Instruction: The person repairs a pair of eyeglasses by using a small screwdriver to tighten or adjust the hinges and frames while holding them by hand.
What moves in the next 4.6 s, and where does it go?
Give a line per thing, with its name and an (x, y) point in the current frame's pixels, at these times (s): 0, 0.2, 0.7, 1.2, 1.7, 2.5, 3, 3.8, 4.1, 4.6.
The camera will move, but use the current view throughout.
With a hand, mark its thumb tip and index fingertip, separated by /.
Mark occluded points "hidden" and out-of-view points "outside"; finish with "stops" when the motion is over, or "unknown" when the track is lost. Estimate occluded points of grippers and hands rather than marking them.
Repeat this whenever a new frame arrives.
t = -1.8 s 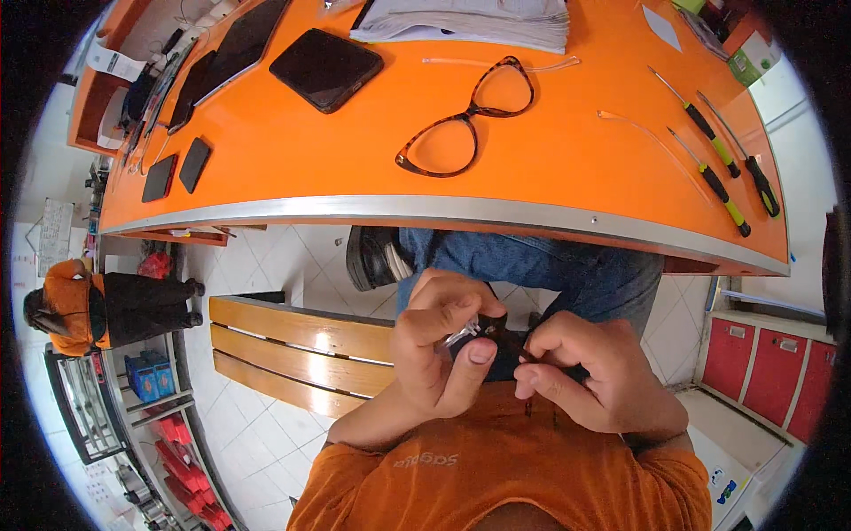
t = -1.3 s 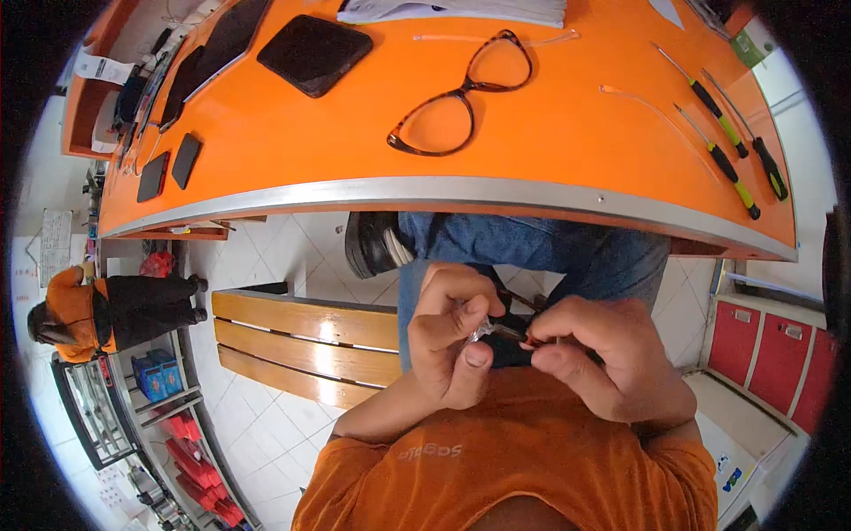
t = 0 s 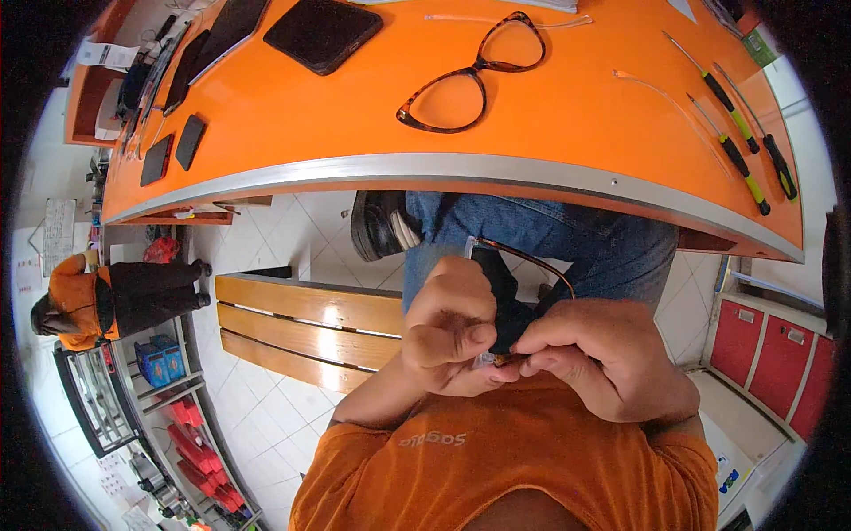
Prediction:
clear lilac eyeglass frame with one tortoiseshell arm: (471, 250) (473, 250) (473, 258) (474, 247) (485, 333) (474, 258) (467, 261) (504, 297) (509, 304) (521, 290)
loose tortoiseshell temple arm: (512, 357) (512, 354) (516, 338) (521, 345) (510, 350) (513, 363) (515, 358) (513, 361) (496, 364) (486, 367)
left hand: (520, 380)/(484, 341) (519, 379)/(488, 341) (527, 349)/(495, 319) (522, 349)/(502, 314) (499, 360)/(493, 314) (506, 380)/(481, 350) (519, 374)/(493, 346) (516, 352)/(506, 330) (498, 343)/(496, 328) (492, 349)/(472, 324)
right hand: (538, 367)/(526, 348) (534, 363)/(527, 346) (532, 348)/(528, 330) (548, 348)/(539, 351) (533, 358)/(529, 365) (527, 375)/(536, 357) (528, 375)/(533, 355) (524, 375)/(526, 358) (516, 378)/(524, 364) (497, 386)/(508, 371)

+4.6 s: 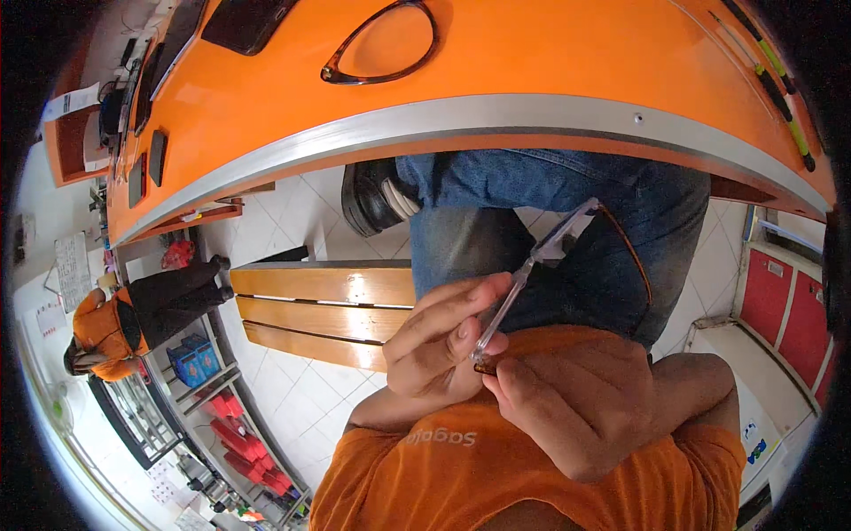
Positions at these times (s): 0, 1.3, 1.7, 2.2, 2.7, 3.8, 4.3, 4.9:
clear lilac eyeglass frame with one tortoiseshell arm: (532, 263) (554, 290) (535, 261) (520, 253) (504, 238) (437, 221) (445, 219) (373, 312)
loose tortoiseshell temple arm: (488, 369) (499, 368) (500, 365) (502, 358) (566, 367) (624, 21) stops
left hand: (503, 334)/(474, 311) (507, 338)/(488, 326) (499, 330)/(485, 319) (500, 321)/(479, 316) (463, 286)/(446, 284) (417, 236)/(405, 245) (439, 238)/(410, 226) (312, 280)/(288, 252)
right hand: (506, 382)/(517, 367) (517, 378)/(529, 359) (517, 372)/(531, 355) (519, 364)/(525, 345) (568, 367)/(590, 350) unknown

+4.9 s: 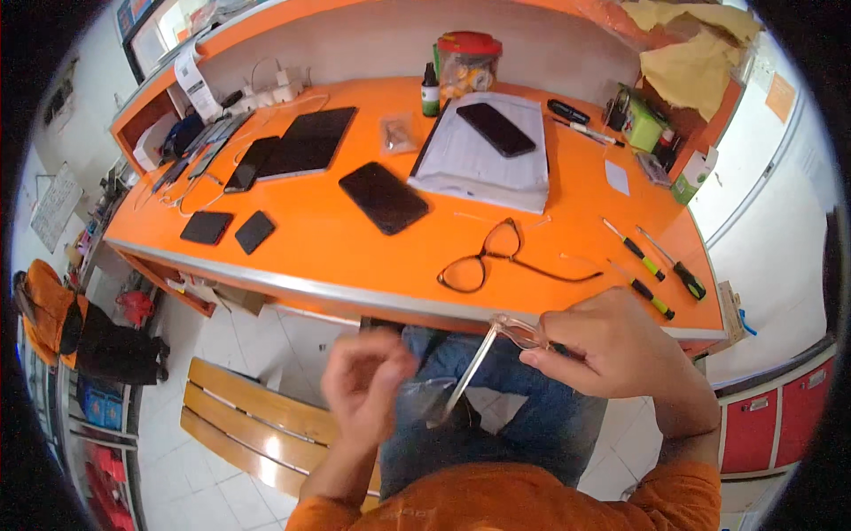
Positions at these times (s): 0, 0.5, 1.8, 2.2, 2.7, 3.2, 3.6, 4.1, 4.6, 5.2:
clear champagne eyeglass frame with one clear arm: (536, 340) (552, 398) (566, 406) (565, 404) (565, 408) (562, 408) (558, 409) (484, 406) (478, 426) (476, 429)
small black and yellow screwdriver: (641, 289) (641, 289) (641, 289) (641, 289) (641, 289) (641, 289) (641, 289) (637, 284) (663, 276) (549, 401)
left hand: (397, 365)/(386, 348) (517, 386)/(522, 374) (511, 367)/(514, 352) (508, 365)/(506, 338) (499, 368)/(505, 348) (500, 371)/(505, 353) (502, 373)/(503, 357) (478, 367)/(473, 356) (464, 378)/(467, 369) (478, 393)/(474, 375)
right hand: (534, 362)/(564, 353) (558, 417)/(576, 404) (555, 390)/(574, 427) (556, 385)/(571, 423) (557, 391)/(573, 426) (554, 392)/(571, 426) (551, 392)/(565, 423) (647, 282)/(653, 273) (656, 283)/(660, 271) (553, 409)/(557, 385)

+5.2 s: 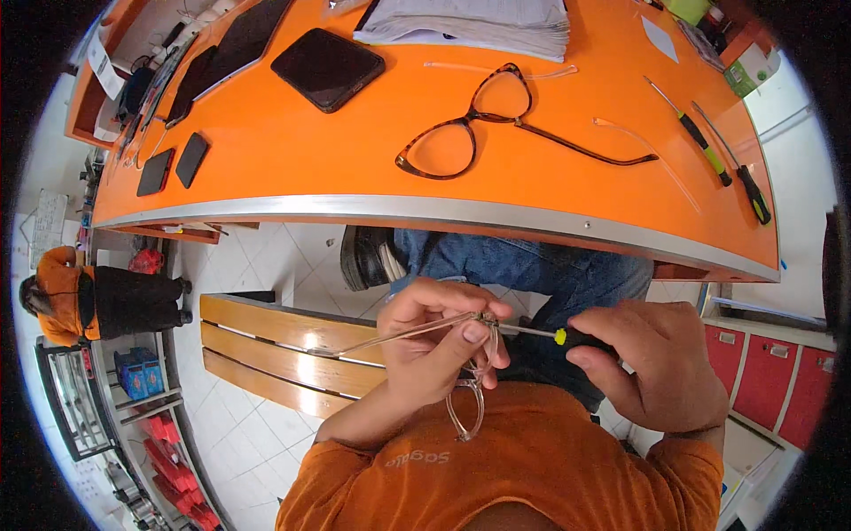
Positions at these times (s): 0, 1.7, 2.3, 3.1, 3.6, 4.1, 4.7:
clear champagne eyeglass frame with one clear arm: (473, 376) (496, 385) (497, 401) (501, 414) (499, 426) stops
small black and yellow screwdriver: (574, 339) (572, 344) (585, 350) (587, 376) (573, 393) (569, 386) (573, 385)
left hand: (475, 328)/(469, 301) (472, 333)/(478, 323) (490, 350)/(497, 318) (496, 369)/(510, 350) (487, 385)/(501, 366) stops
right hand: (578, 360)/(586, 327) (583, 350)/(596, 346) (584, 377)/(604, 342) (597, 405)/(612, 373) (591, 427)/(596, 394) (590, 416)/(594, 385) (590, 420)/(602, 374)

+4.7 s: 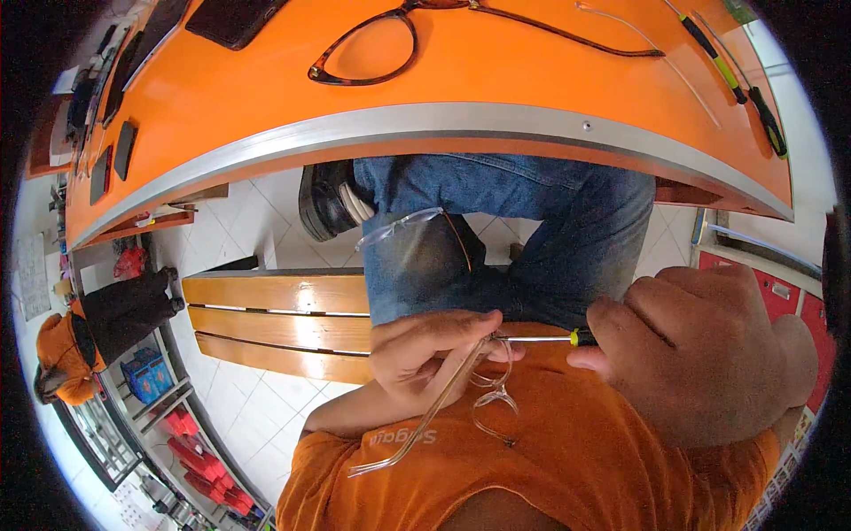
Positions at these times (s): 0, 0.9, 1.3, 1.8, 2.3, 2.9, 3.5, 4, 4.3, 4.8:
clear champagne eyeglass frame with one clear arm: (497, 389) (500, 388) (500, 390) (499, 393) (500, 389) (496, 377) (508, 370) (498, 383) stops
small black and yellow screwdriver: (582, 339) (571, 347) (565, 344) (589, 352) (580, 345) (566, 328) (582, 312) (576, 331) (569, 339) (576, 337)
left hand: (484, 337)/(492, 313) (482, 332)/(496, 309) (482, 332)/(495, 308) (482, 333)/(499, 313) (486, 329)/(499, 308) (488, 329)/(504, 309) (501, 311)/(518, 286) (494, 324)/(509, 302) stops
right hand: (603, 380)/(618, 323) (598, 357)/(615, 334) (617, 349)/(637, 340) (600, 375)/(631, 334) (589, 387)/(623, 335) (599, 374)/(624, 316) (596, 362)/(605, 293) (601, 362)/(625, 325) (596, 376)/(628, 331) (595, 371)/(626, 317)

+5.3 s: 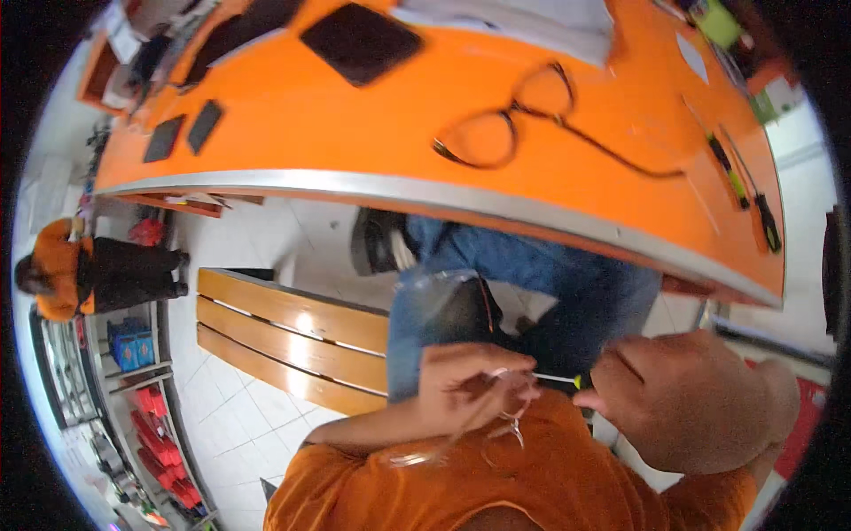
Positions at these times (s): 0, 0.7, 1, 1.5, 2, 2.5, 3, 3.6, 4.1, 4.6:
small black and yellow screwdriver: (584, 382) (578, 388) (560, 383) (579, 385) (576, 386) (583, 387) (576, 384) (593, 384) (586, 393) (586, 393)
left hand: (518, 375)/(528, 358) (519, 380)/(530, 360) (511, 375)/(527, 362) (514, 376)/(530, 362) (516, 372)/(530, 358) (510, 369)/(536, 358) (496, 363)/(527, 357) (508, 370)/(519, 356) (516, 373)/(516, 364) (514, 376)/(517, 365)
right hand: (603, 418)/(628, 385) (589, 422)/(617, 386) (590, 403)/(615, 377) (587, 392)/(606, 380) (590, 401)/(615, 376) (584, 420)/(618, 380) (574, 409)/(601, 374) (589, 420)/(598, 372) (601, 423)/(612, 388) (594, 417)/(608, 381)

